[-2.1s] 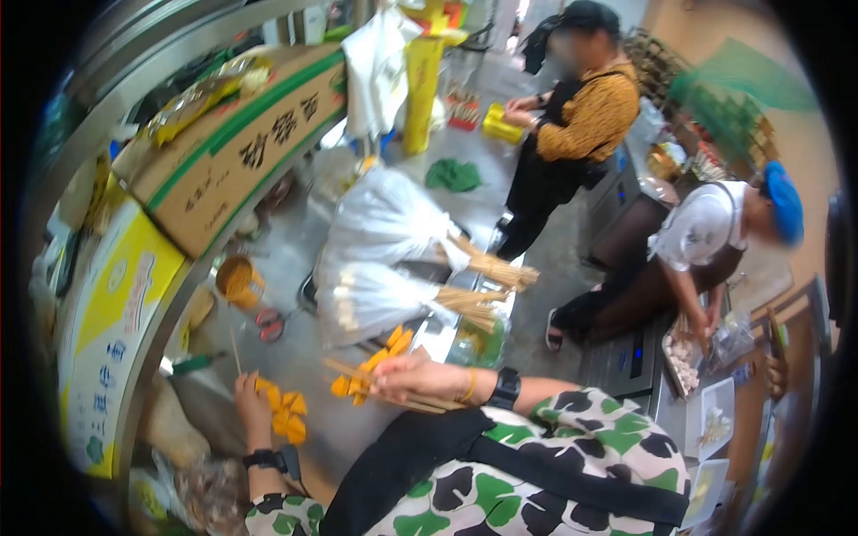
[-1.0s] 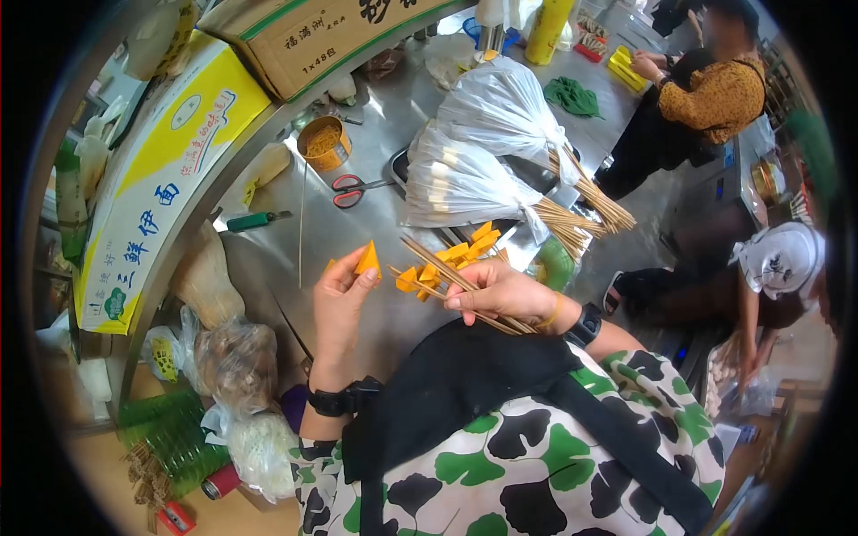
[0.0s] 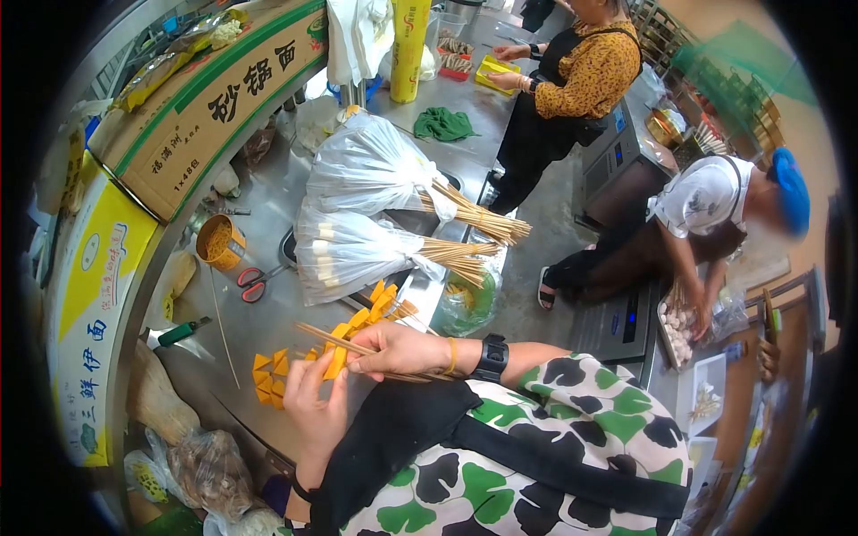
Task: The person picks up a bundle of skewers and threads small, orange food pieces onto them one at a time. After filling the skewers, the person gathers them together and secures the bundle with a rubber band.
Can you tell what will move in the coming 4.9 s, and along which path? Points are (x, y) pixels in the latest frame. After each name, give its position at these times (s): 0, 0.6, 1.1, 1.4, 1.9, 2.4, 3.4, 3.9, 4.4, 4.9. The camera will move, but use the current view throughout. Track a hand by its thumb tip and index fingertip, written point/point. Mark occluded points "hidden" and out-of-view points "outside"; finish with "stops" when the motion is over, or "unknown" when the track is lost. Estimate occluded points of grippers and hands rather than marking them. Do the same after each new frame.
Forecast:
bundle of bamboo skewers: (373, 355) (355, 361) (375, 360) (380, 360) (371, 361) (370, 357) (361, 352) (366, 353) stops
orange food piece: hidden hidden (259, 357) (261, 362) (272, 360) (287, 360) (326, 358) (330, 366) stops
left hand: (339, 374)/(330, 353) (253, 382)/(242, 366) (264, 360)/(256, 355) (260, 366)/(259, 353) (276, 366)/(271, 349) (295, 368)/(282, 351) (277, 358)/(267, 347) (270, 365)/(267, 354) (274, 362)/(254, 348) (296, 375)/(285, 366)
right hand: (351, 370)/(358, 373) (348, 362)/(349, 364) (358, 369)/(366, 372) (358, 375)/(365, 376) (361, 375)/(364, 379) (360, 376)/(366, 380) (350, 346)/(354, 351) (353, 364)/(359, 366) (354, 366)/(359, 369) (357, 374)/(360, 371)

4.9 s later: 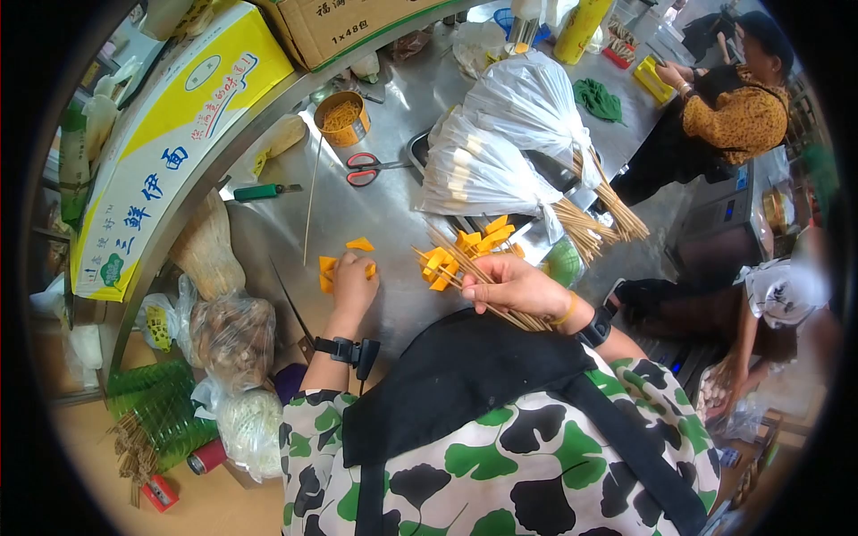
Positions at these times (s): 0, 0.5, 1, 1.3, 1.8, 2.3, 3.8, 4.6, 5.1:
bundle of bamboo skewers: (483, 284) (485, 283) (493, 287) (492, 283) (501, 273) (511, 291) (484, 287) stops
orange food piece: (370, 271) (387, 240) (401, 253) (424, 261) (455, 253) hidden hidden hidden hidden
orange food piece: hidden hidden hidden hidden hidden (377, 255) (405, 246) (421, 247) (414, 249)
left hand: (375, 274)/(369, 260) (385, 248)/(385, 233) (402, 262)/(403, 240) (424, 275)/(430, 248) (382, 236)/(373, 214) (380, 259)/(377, 247) (405, 252)/(408, 237) (422, 256)/(420, 239) (418, 259)/(411, 240)
right hand: (467, 295)/(469, 294) (464, 293)/(468, 295) (467, 289)/(471, 293) (467, 287)/(474, 293) (483, 269)/(488, 270) (497, 289)/(490, 299) (469, 296)/(472, 301) stops

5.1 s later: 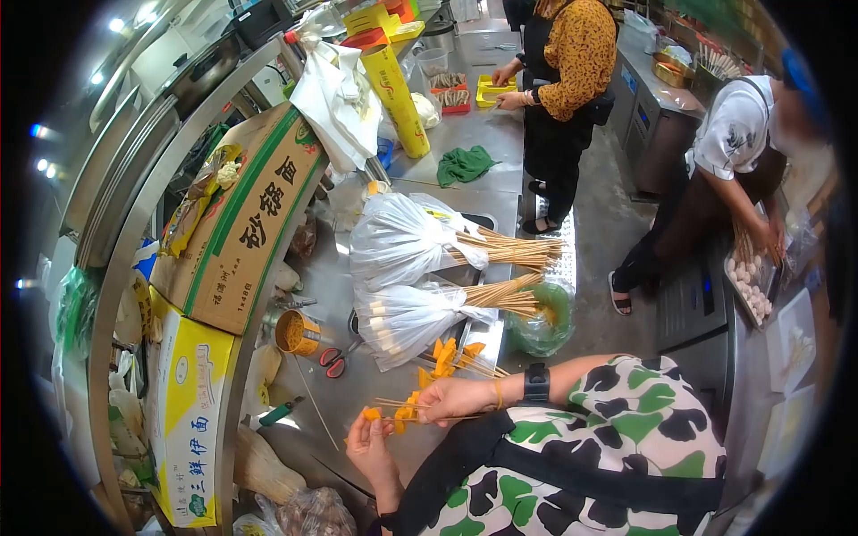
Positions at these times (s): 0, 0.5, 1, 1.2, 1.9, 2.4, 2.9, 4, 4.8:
bundle of bamboo skewers: (432, 409) (430, 405) (425, 408) (423, 418) (411, 418) (418, 425) (427, 423) (415, 421) (429, 414)
orange food piece: hidden hidden hidden hidden (345, 436) (358, 429) (362, 427) hidden hidden
left hand: (376, 419)/(367, 408) (389, 421)/(378, 408) (405, 404)/(403, 392) (371, 415)/(367, 404) (350, 439)/(340, 433) (357, 434)/(355, 422) (366, 433)/(355, 420) (359, 444)/(355, 437) (358, 417)/(354, 403)
right hand: (420, 420)/(429, 420) (420, 420)/(426, 420) (409, 409)/(410, 419) (416, 420)/(421, 429) (407, 417)/(408, 419) (409, 428)/(407, 429) (410, 433)/(412, 434) (402, 418)/(399, 426) (415, 415)/(413, 421)

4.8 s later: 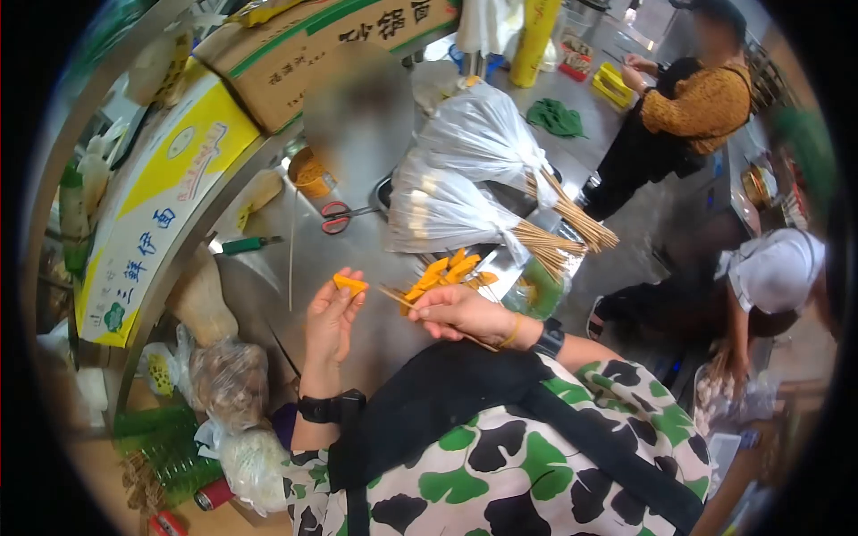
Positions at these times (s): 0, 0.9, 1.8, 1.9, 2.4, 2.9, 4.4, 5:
bundle of bamboo skewers: (440, 319) (436, 315) (449, 318) (450, 317) (471, 309) (489, 301) (380, 267) (382, 269)
orange food piece: (350, 283) (372, 286) (390, 308) (392, 305) hidden hidden hidden hidden
orange food piece: hidden hidden (312, 332) (312, 331) (304, 337) (316, 340) (315, 354) (315, 354)
left hand: (353, 285)/(353, 267) (375, 295)/(369, 272) (308, 335)/(310, 321) (309, 337)/(308, 323) (309, 343)/(299, 336) (317, 348)/(311, 333) (329, 379)/(329, 379) (336, 342)/(328, 325)
right hand: (425, 312)/(416, 318) (420, 312)/(415, 321) (415, 316)/(401, 318) (417, 314)/(403, 314) (475, 322)/(476, 274) (521, 349)/(511, 313) (355, 303)/(344, 268) (387, 294)/(377, 291)

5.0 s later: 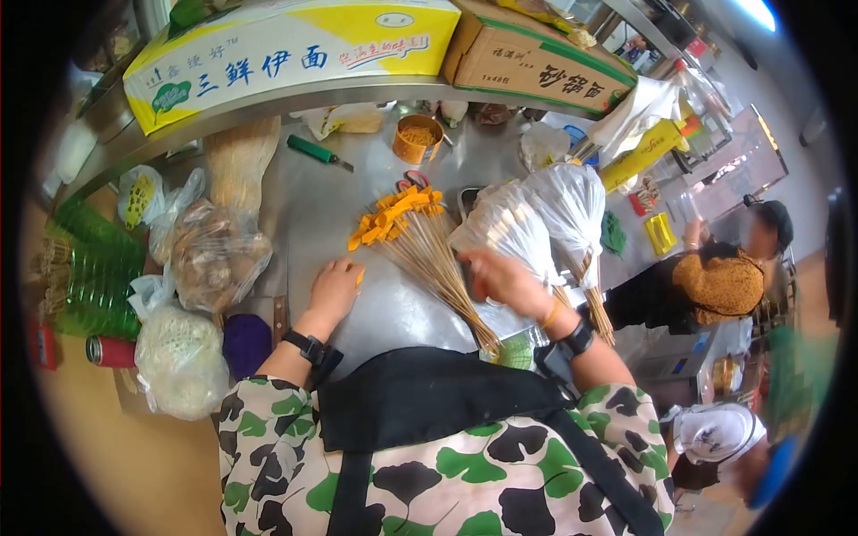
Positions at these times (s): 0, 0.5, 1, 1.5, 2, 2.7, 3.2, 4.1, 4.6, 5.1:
orange food piece: (359, 277) (360, 270) (380, 274) (403, 284) (407, 303) (406, 299) (389, 283) (401, 298) (410, 284) (392, 297)
orange food piece: (321, 287) (321, 287) (321, 287) (321, 287) (321, 287) (328, 290) (349, 283) (363, 276) (354, 278) (365, 274)
single bamboo skewer: hidden (427, 305) (427, 313) (435, 318) (434, 333) (440, 336) (430, 320) (441, 334) (443, 324) (428, 323)
left hand: (357, 287)/(361, 267) (356, 270)/(359, 266) (373, 279)/(378, 264) (394, 291)/(400, 275) (398, 286)/(417, 303) (335, 300)/(332, 283) (345, 280)/(349, 269) (361, 272)/(366, 259) (350, 274)/(366, 270) (356, 270)/(376, 263)
right hand: (477, 266)/(463, 260) (448, 330)/(431, 320) (446, 334)/(426, 318) (442, 332)/(427, 330) (437, 341)/(425, 338) (452, 353)/(447, 349) (446, 338)/(439, 337) (455, 349)/(450, 349) (457, 341)/(447, 339) (453, 345)/(440, 339)

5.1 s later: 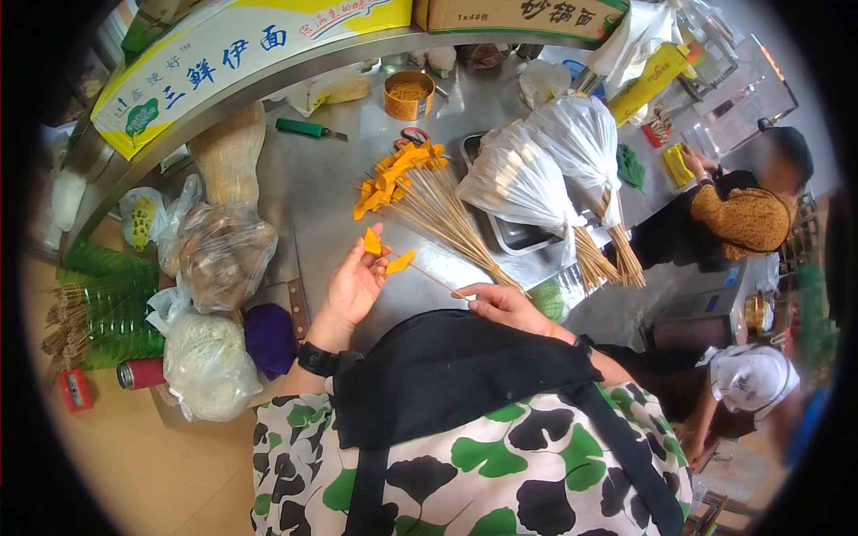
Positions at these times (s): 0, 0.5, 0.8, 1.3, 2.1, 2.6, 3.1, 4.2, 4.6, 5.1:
orange food piece: (399, 263) (419, 247) (417, 259) (416, 260) (380, 231) stops
orange food piece: (371, 243) (329, 250) hidden hidden (323, 279) (323, 279) (323, 279) (323, 279) (323, 279) hidden
orange food piece: (373, 246) (373, 246) (371, 245) (352, 269) stops
single bamboo skewer: (442, 284) (457, 280) (459, 278) (463, 265) (434, 245) (429, 249) stops
pair of bamboo skewers: hidden hidden hidden hidden (53, 287) (37, 294) hidden (456, 194) (439, 298) (443, 276)
left hand: (359, 240)/(380, 229) (322, 244)/(334, 241) (378, 257)/(373, 240) (315, 280)/(310, 258) (40, 278)/(40, 280) unknown
right hand: (472, 305)/(457, 299) (476, 297)/(464, 297) (476, 288)/(470, 287) (485, 281)/(469, 271) (450, 258)/(444, 245) (444, 264)/(437, 257) (447, 263)/(440, 258) (459, 194)/(445, 207) (481, 316)/(478, 325) (462, 296)/(458, 294)

